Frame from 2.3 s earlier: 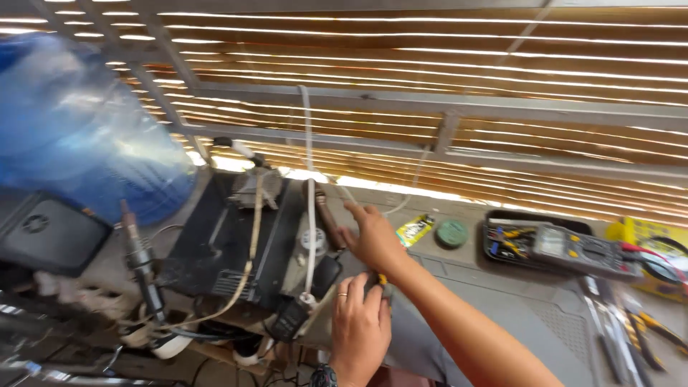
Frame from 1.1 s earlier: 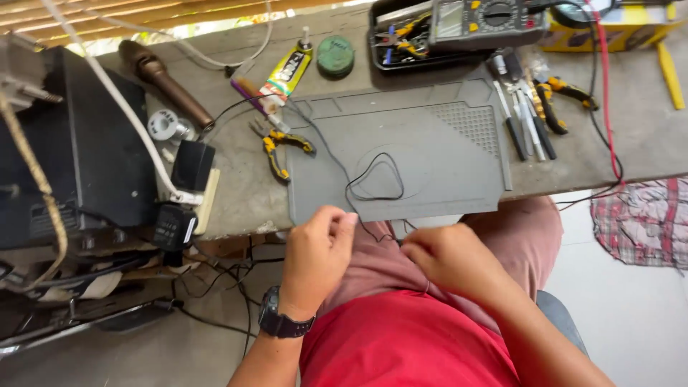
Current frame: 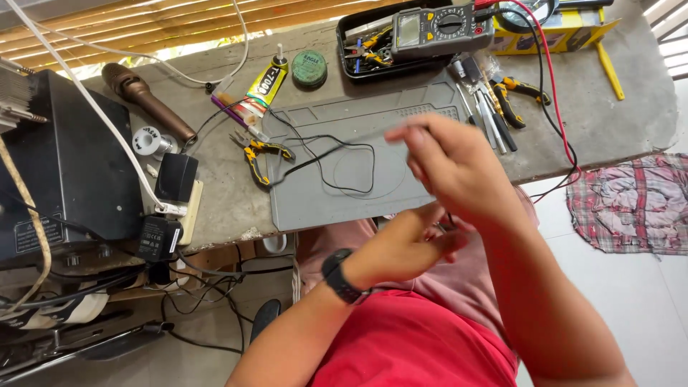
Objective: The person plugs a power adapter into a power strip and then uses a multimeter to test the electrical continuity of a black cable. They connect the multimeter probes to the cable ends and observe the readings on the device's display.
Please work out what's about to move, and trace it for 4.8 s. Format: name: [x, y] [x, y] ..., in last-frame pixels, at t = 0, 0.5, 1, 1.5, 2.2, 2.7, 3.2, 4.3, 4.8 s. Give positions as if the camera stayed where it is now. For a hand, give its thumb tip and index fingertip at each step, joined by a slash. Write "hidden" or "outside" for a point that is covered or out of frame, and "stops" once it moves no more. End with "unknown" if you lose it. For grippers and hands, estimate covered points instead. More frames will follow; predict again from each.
thin black adapter cable with barrel plug: [344, 145] [293, 73] [332, 93] [358, 159] [386, 135] [390, 210] [353, 251] [319, 157] [359, 174]
grey digital multimeter: [441, 29] [441, 29] [441, 29] [441, 29] [441, 29] [441, 29] [441, 29] [459, 17] [588, 119]
left hand: [466, 235]/[471, 220] [256, 72]/[263, 53] [288, 89]/[297, 77] [332, 129]/[349, 126] [294, 124]/[305, 118] [402, 254]/[402, 284] [332, 178]/[380, 196] [389, 153]/[408, 157] [503, 175]/[496, 175]
right hand: [413, 132]/[389, 138] [430, 176]/[414, 177] [390, 160]/[374, 150] [387, 187]/[376, 175] [588, 138]/[585, 132] [482, 131]/[478, 125] [397, 217]/[385, 204] [461, 56]/outside [551, 147]/[615, 121]

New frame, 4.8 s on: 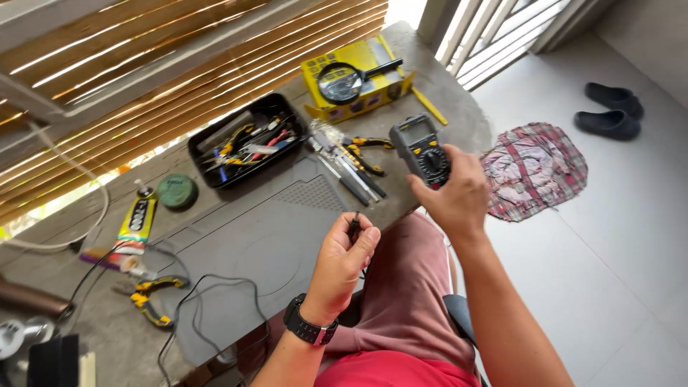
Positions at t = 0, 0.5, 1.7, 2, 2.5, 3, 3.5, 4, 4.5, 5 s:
grey digital multimeter: [425, 154] [424, 148] [435, 165] [448, 162] [450, 160] [451, 137] [428, 129] stops
left hand: [374, 229]/[371, 229] [403, 191]/[409, 188] [421, 190]/[421, 159] [432, 205]/[433, 159] [390, 181]/[392, 171] [387, 174]/[381, 169] [395, 173]/[392, 167] [408, 155]/[403, 144] [416, 158]/[407, 139] [416, 158]/[410, 141]
right hand: [411, 182]/[444, 148] [403, 175]/[445, 138] [435, 196]/[434, 144] [453, 186]/[436, 151] [448, 186]/[449, 144] [424, 166]/[463, 119] [404, 161]/[449, 110] [439, 154]/[440, 146] [427, 144]/[434, 154] [430, 145]/[434, 160]

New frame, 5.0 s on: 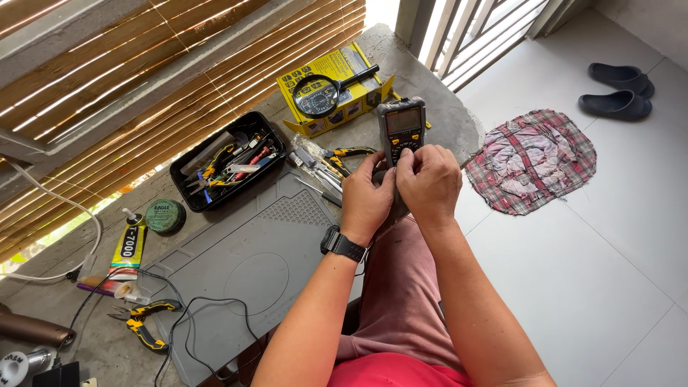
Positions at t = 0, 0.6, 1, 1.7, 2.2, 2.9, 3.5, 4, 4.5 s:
thin black adapter cable with barrel plug: [237, 301] [238, 301] [239, 301] [240, 303] [257, 300] [266, 314] [286, 332] [283, 331] [296, 344]
red test probe with lead: hidden hidden hidden hidden [435, 186] [462, 215] [490, 224] [596, 217] [562, 306]
black test probe with lead: hidden hidden hidden hidden [433, 194] [465, 206] [521, 285] [615, 242] [564, 351]
left hand: [394, 169]/[389, 150] [394, 169]/[387, 152] [396, 168]/[389, 154] [395, 168]/[388, 155] [393, 176]/[392, 159] [442, 259]/[451, 262] [505, 250]/[512, 244] [518, 310]/[471, 249] [507, 256]/[515, 272]
right hand: [409, 153]/[415, 168] [404, 161]/[414, 163] [406, 160]/[405, 149] [407, 163]/[409, 148] [461, 188]/[455, 184] [451, 233]/[447, 240] [486, 313]/[476, 305] [551, 231]/[527, 241] [507, 284]/[473, 281]

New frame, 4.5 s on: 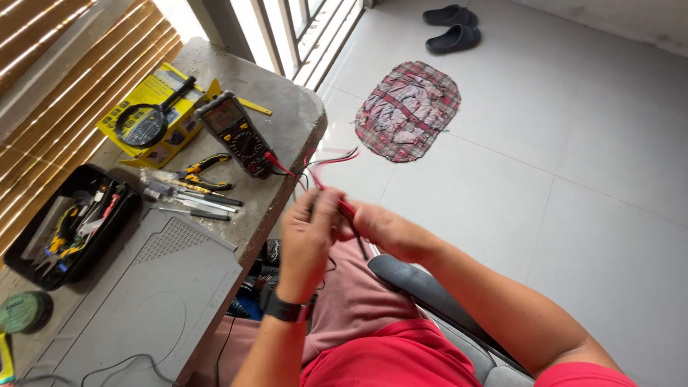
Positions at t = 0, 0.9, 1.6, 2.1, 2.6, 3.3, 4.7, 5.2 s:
thin black adapter cable with barrel plug: [145, 356] [118, 368] outside [108, 359] [119, 357] [55, 385] [76, 369] [74, 369]
red test probe with lead: [344, 207] [278, 244] [71, 341] [67, 306] [86, 299] [85, 292] [38, 297] [4, 309]
black test probe with lead: [360, 243] [282, 204] [74, 358] [98, 338] [116, 327] [109, 328] [1, 278] outside
left hand: [332, 191]/[347, 201] [235, 212]/[255, 201] [114, 322]/[99, 315] outside unknown
right hand: [344, 214]/[325, 225] [291, 278]/[274, 280] [148, 308]/[145, 303] [117, 284]/[116, 283] [125, 277]/[124, 276] [129, 264]/[135, 280] [121, 209]/[114, 209] [103, 224]/[95, 223]

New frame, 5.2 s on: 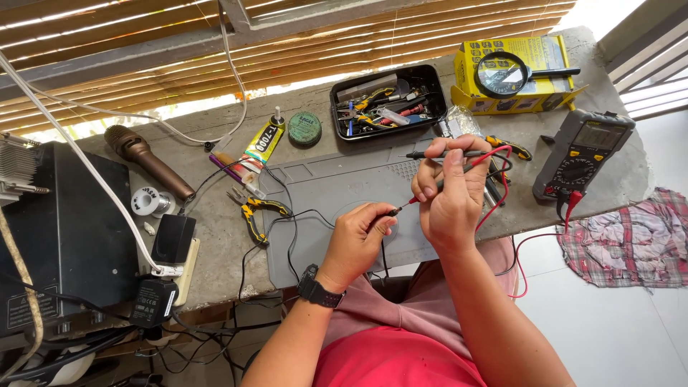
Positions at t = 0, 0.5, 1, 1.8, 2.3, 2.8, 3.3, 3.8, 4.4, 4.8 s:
thin black adapter cable with barrel plug: [316, 212] [316, 213] [309, 213] [303, 215] [313, 217] [320, 214] [326, 217] [325, 216] [333, 214] [382, 256]
red test probe with lead: [439, 185] [431, 179] [418, 176] [385, 151] [391, 153] [400, 148] [396, 143] [397, 142] [398, 143] [406, 141]
black test probe with lead: [439, 155] [425, 161] [421, 154] [418, 188] [416, 204] [425, 201] [429, 197] [426, 198] [423, 202] [417, 202]
left hand: [393, 214]/[396, 214] [392, 214]/[396, 215] [384, 211]/[387, 208] [366, 201]/[369, 198] [372, 202]/[375, 201] [382, 200]/[386, 197] [383, 194]/[385, 192] [382, 193]/[384, 189] [393, 189]/[393, 198] [391, 187]/[390, 198]
right hand: [460, 152]/[458, 146] [437, 156]/[433, 152] [402, 173]/[413, 136] [436, 186]/[420, 178] [413, 204]/[417, 200] [413, 202]/[414, 195] [415, 197]/[418, 193] [414, 199]/[415, 193] [410, 204]/[411, 195] [414, 209]/[408, 194]

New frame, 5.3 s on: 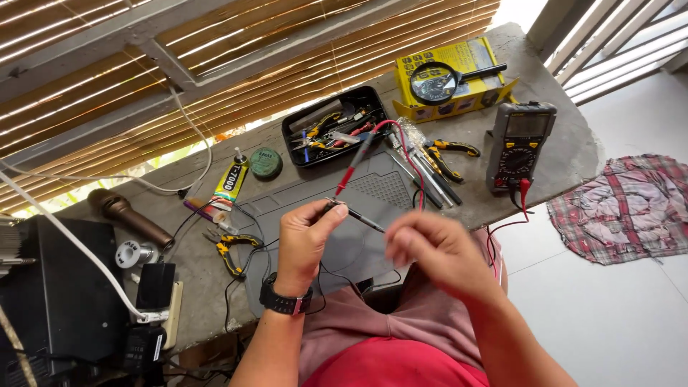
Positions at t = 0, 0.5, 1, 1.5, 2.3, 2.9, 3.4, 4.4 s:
thin black adapter cable with barrel plug: [339, 276] [338, 278] [340, 291] [324, 282] [291, 243] [356, 260] [353, 266] [405, 338]
red test probe with lead: [355, 163] [388, 177] [408, 184] [392, 184] [370, 161] [341, 132] [280, 98] [324, 165]
black test probe with lead: [363, 219] [347, 213] [352, 208] [346, 215] [381, 215] [378, 193] [341, 163] [382, 215]
left hand: [347, 206]/[343, 201] [362, 218]/[361, 214] [371, 212]/[374, 211] [367, 216]/[368, 208] [369, 211]/[374, 201] [344, 186]/[353, 179] [300, 168]/[313, 155] [345, 219]/[354, 207]
right hand: [390, 244]/[383, 243] [375, 220]/[366, 188] [382, 219]/[383, 188] [377, 221]/[374, 190] [383, 217]/[379, 170] [397, 232]/[405, 210] [382, 334]/[379, 333] [564, 219]/[548, 229]

